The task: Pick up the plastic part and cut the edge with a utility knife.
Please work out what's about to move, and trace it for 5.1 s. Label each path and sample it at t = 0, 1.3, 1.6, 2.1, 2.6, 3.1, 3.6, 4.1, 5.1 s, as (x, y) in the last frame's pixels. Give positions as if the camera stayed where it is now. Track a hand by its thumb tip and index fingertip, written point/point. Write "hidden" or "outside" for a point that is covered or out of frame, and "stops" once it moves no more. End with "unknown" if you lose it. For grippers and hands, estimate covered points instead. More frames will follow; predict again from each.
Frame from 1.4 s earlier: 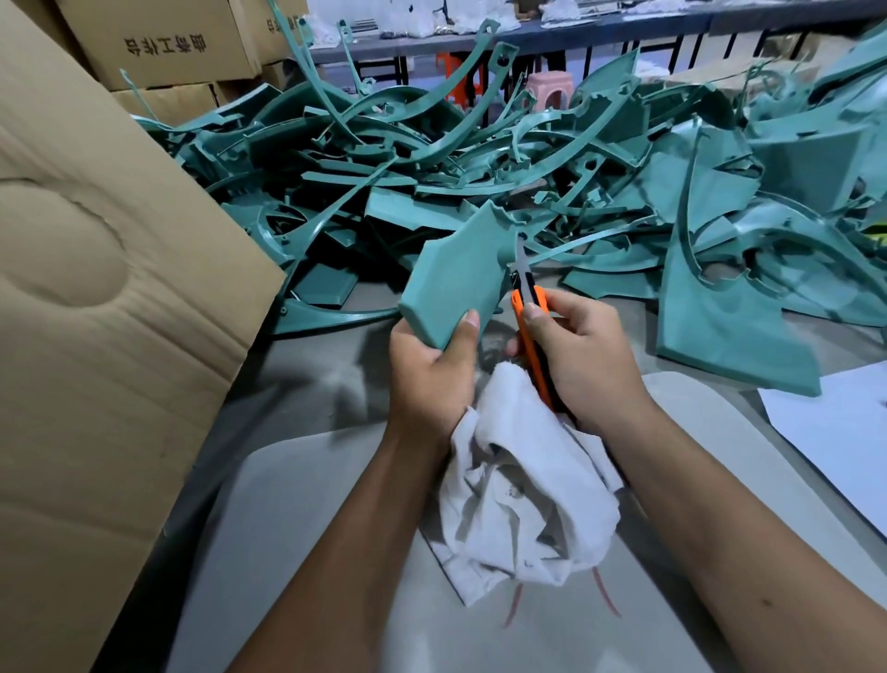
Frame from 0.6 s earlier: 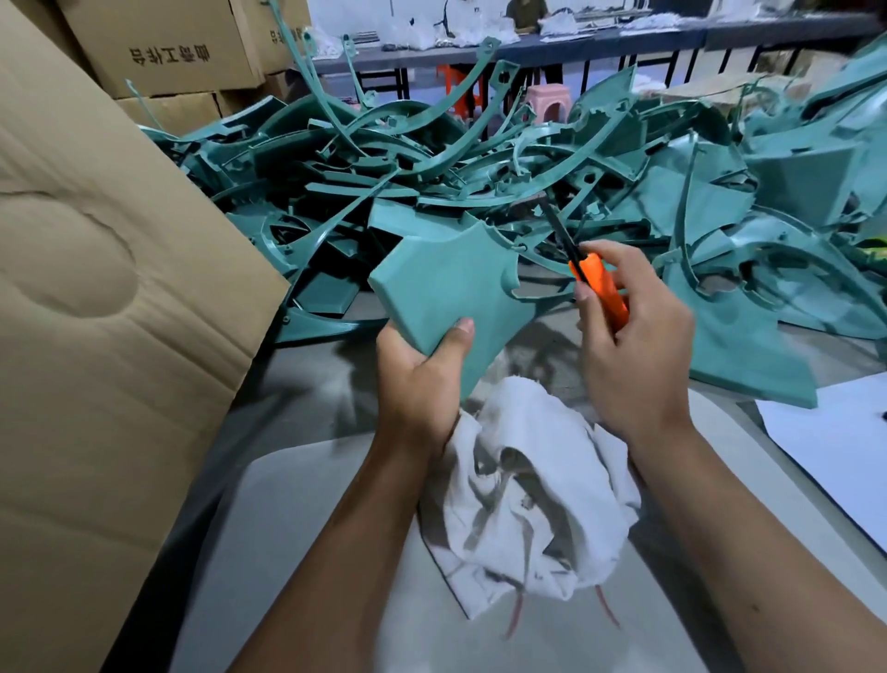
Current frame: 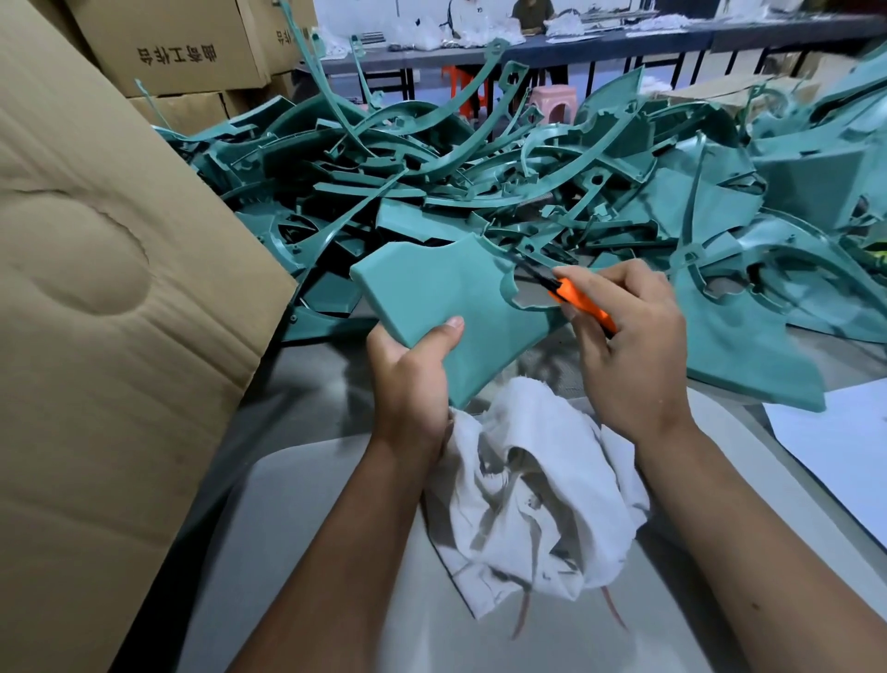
teal plastic part: (450, 303) (468, 282) (458, 284) (467, 287) (463, 304) (494, 298) (506, 313) (445, 272) (418, 270)
orange utility knife: (571, 296) (562, 297) (549, 297) (544, 294) (567, 290) (618, 280) (619, 319) (586, 298) (513, 335)
left hand: (457, 324)/(440, 304) (463, 318)/(468, 303) (456, 317)/(460, 299) (453, 314)/(462, 287) (438, 329)/(456, 269) (463, 297)/(465, 247) (484, 311)/(496, 262) (426, 295)/(404, 274) (399, 293)/(398, 290)
right hand: (578, 297)/(564, 269) (566, 290)/(553, 304) (556, 299)/(544, 315) (553, 294)/(537, 294) (568, 287)/(555, 272) (619, 277)/(600, 277) (569, 274)/(537, 260) (539, 285)/(554, 290) (497, 329)/(511, 344)

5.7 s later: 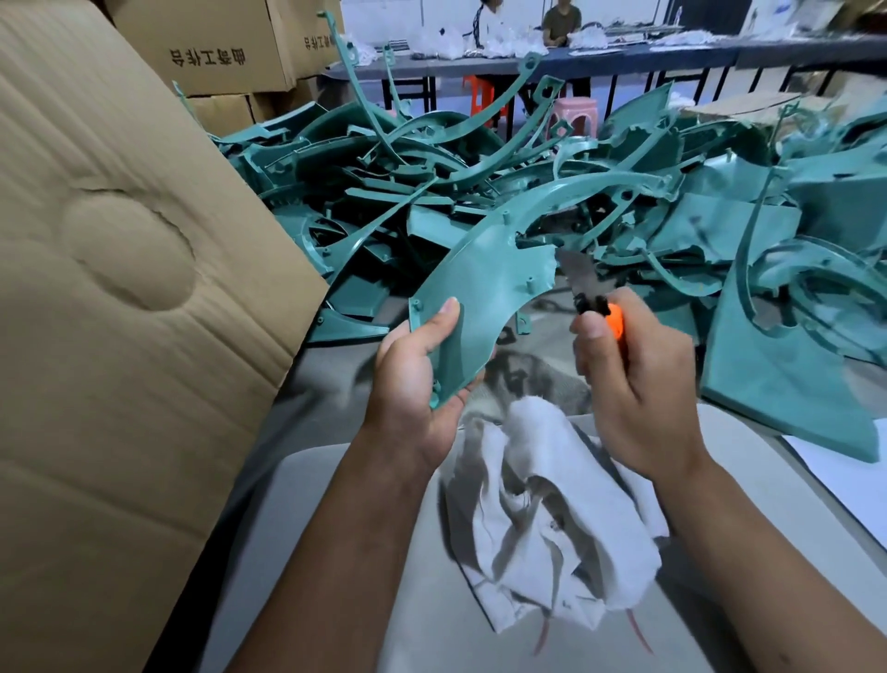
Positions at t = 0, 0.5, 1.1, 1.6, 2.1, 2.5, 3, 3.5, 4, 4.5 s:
teal plastic part: (482, 284) (495, 297) (469, 277) (445, 268) (430, 268) (432, 273) (445, 276) (421, 271) (428, 273) (436, 275)
orange utility knife: (603, 316) (578, 327) (587, 331) (574, 359) (547, 367) (558, 361) (575, 341) (572, 346) (552, 379) (553, 376)
left hand: (459, 306)/(466, 302) (473, 331)/(483, 335) (449, 302)/(443, 272) (437, 294)/(422, 263) (432, 291)/(410, 269) (437, 295)/(419, 279) (447, 297)/(433, 272) (420, 293)/(405, 271) (428, 295)/(412, 271) (435, 300)/(420, 276)
right hand: (592, 310)/(590, 348) (566, 320)/(578, 365) (579, 319)/(584, 358) (538, 349)/(574, 385) (517, 361)/(550, 391) (534, 346)/(558, 376) (549, 328)/(581, 369) (541, 335)/(572, 375) (520, 365)/(558, 394) (513, 367)/(552, 394)

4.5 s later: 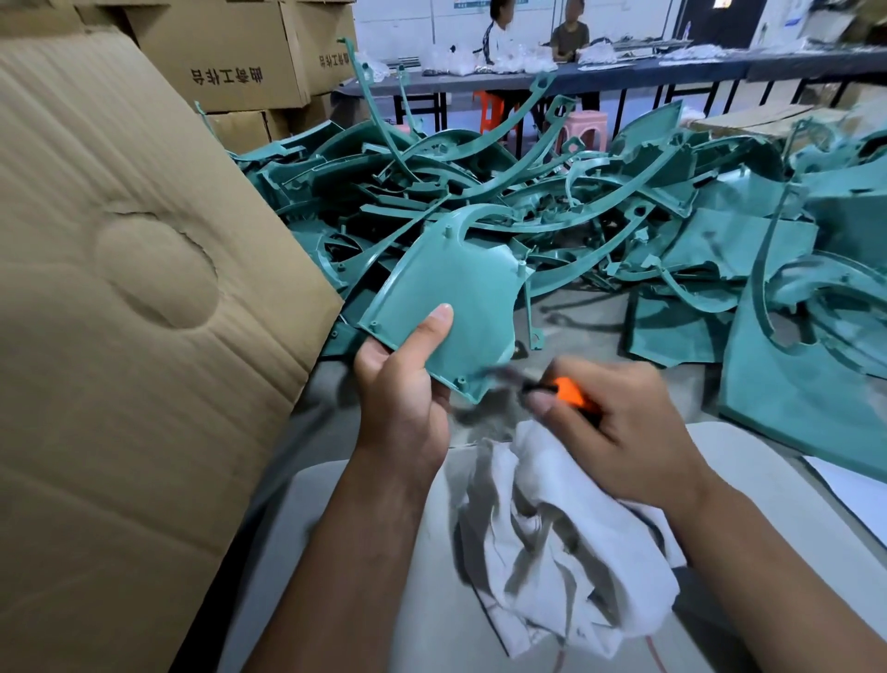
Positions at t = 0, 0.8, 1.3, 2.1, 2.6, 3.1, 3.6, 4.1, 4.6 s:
teal plastic part: (450, 291) (479, 278) (507, 316) (483, 295) (439, 278) (538, 268) (529, 261) (544, 288) (542, 298)
orange utility knife: (568, 394) (605, 363) (647, 347) (646, 332) (629, 367) (634, 342) (622, 383) (687, 338) (680, 337)
left hand: (449, 317)/(435, 292) (486, 317)/(464, 278) (488, 350)/(492, 305) (471, 309)/(471, 294) (426, 290)/(422, 274) (530, 328)/(536, 310) (529, 306)/(537, 336) (528, 335)/(531, 363) (529, 323)/(538, 323)
right hand: (528, 385)/(568, 412) (541, 364)/(576, 391) (588, 329)/(608, 374) (640, 304)/(633, 365) (603, 345)/(623, 403) (610, 327)/(614, 369) (593, 360)/(575, 393) (659, 309)/(670, 375) (666, 315)/(647, 352)

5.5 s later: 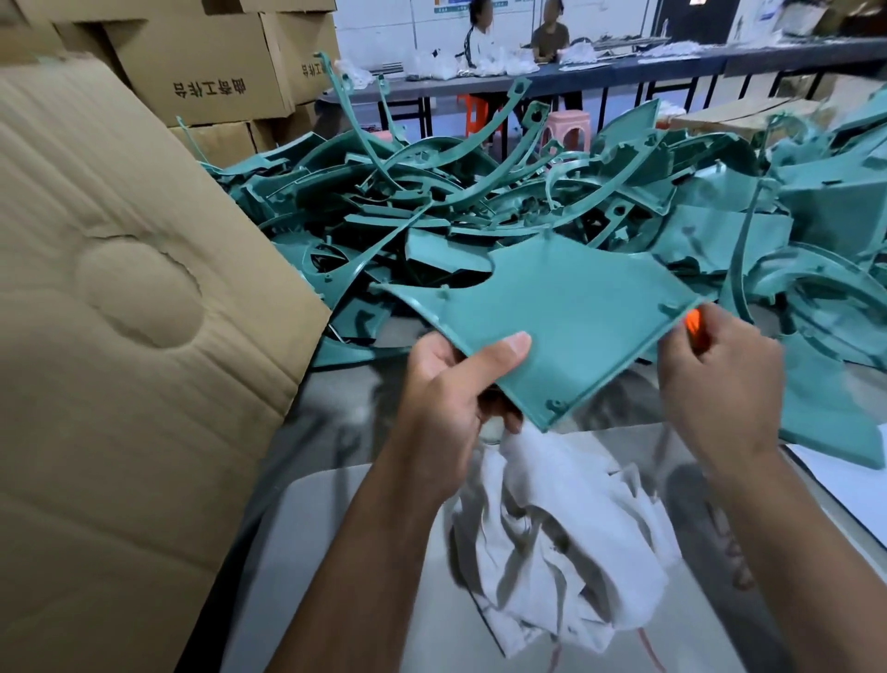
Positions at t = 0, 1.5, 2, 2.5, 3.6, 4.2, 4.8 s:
teal plastic part: (552, 312) (528, 293) (496, 287) (535, 297) (508, 286) (503, 287) (411, 271)
orange utility knife: (693, 323) (657, 361) (578, 359) (665, 315) (660, 326) (628, 334) (601, 387)
left hand: (526, 342)/(534, 336) (545, 367)/(548, 385) (511, 331)/(506, 365) (524, 338)/(540, 353) (496, 338)/(513, 360) (500, 339)/(509, 357) (433, 308)/(437, 335)
right hand: (666, 308)/(665, 350) (692, 277)/(631, 316) (559, 349)/(581, 390) (648, 302)/(660, 356) (640, 310)/(654, 353) (600, 321)/(594, 340) (536, 394)/(561, 351)

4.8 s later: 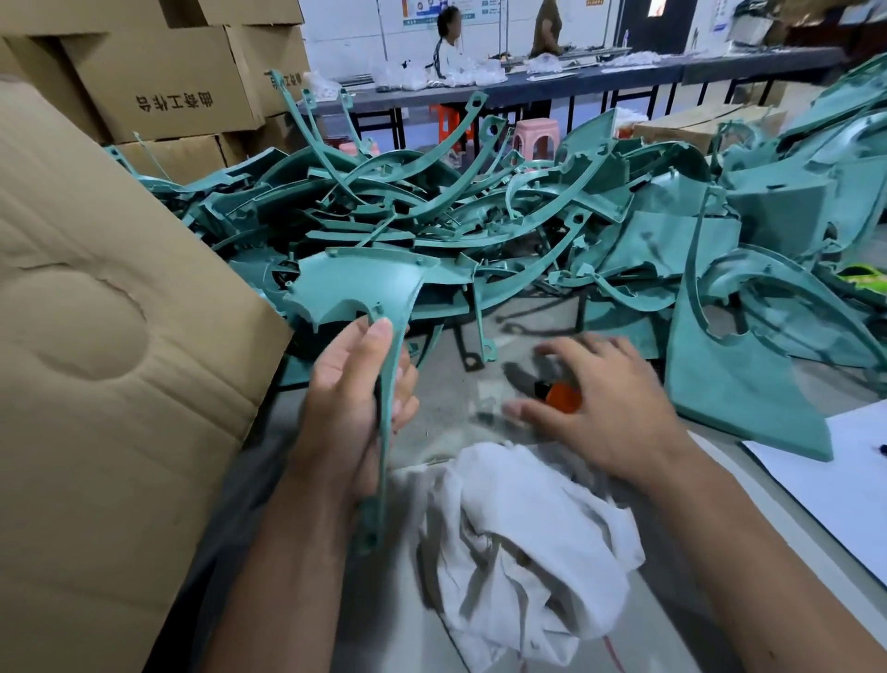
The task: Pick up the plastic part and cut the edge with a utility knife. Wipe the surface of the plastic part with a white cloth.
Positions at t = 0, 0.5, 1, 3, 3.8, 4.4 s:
teal plastic part: (367, 289) (352, 255) (334, 258) (466, 264) (562, 305) (515, 260)
white cloth: (529, 552) (521, 587) (543, 439) (559, 371) (621, 342) (535, 383)
left hand: (392, 325)/(396, 352) (410, 335)/(405, 355) (381, 333)/(388, 340) (502, 373)/(508, 370) (535, 410)/(531, 414) (492, 391)/(510, 377)
right hand: (501, 405)/(527, 360) (469, 568)/(438, 492) (577, 331)/(585, 327) (550, 337)/(511, 340) (586, 352)/(581, 328) (480, 388)/(483, 379)

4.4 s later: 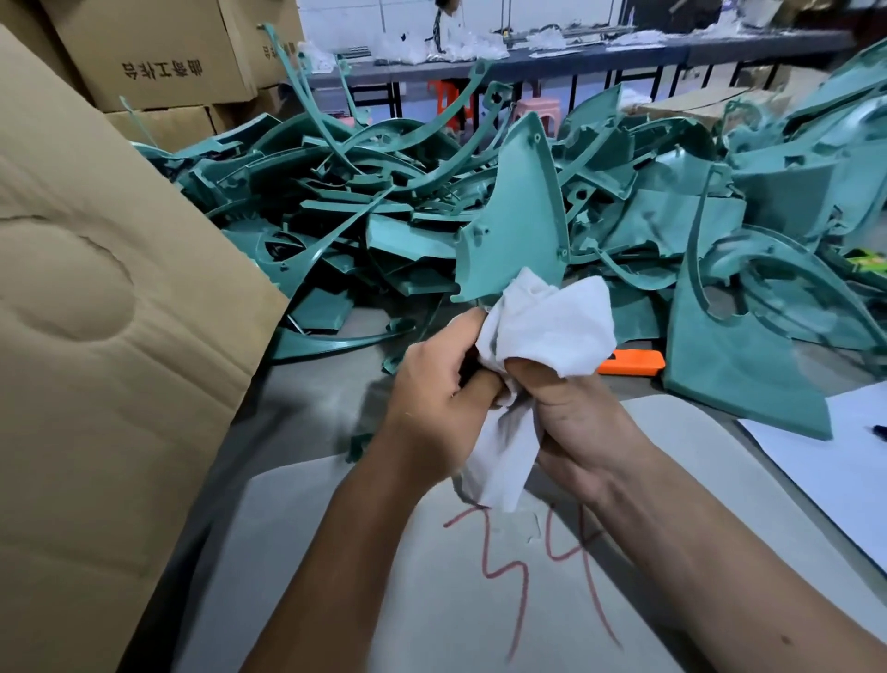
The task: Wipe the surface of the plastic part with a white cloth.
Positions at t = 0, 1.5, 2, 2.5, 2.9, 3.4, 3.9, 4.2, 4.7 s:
teal plastic part: (516, 229) (554, 253) (496, 310) (483, 300) (450, 330) (466, 322) (439, 326) (465, 379) (487, 336)
white cloth: (534, 354) (643, 304) (611, 310) (665, 286) (564, 300) (603, 295) (556, 296) (645, 285) (583, 287)
left hand: (488, 364)/(507, 351) (534, 352)/(499, 318) (490, 352)/(508, 316) (451, 336)/(464, 325) (477, 340)/(481, 332) (424, 297)/(437, 288) (403, 292)/(414, 287) (437, 318)/(439, 323) (422, 301)/(410, 328)
right hand: (477, 360)/(480, 350) (588, 300)/(583, 296) (554, 333)/(567, 313) (625, 293)/(623, 273) (534, 300)/(540, 338) (584, 275)/(569, 304) (556, 327)/(567, 370) (638, 258)/(582, 294) (562, 281)/(544, 281)

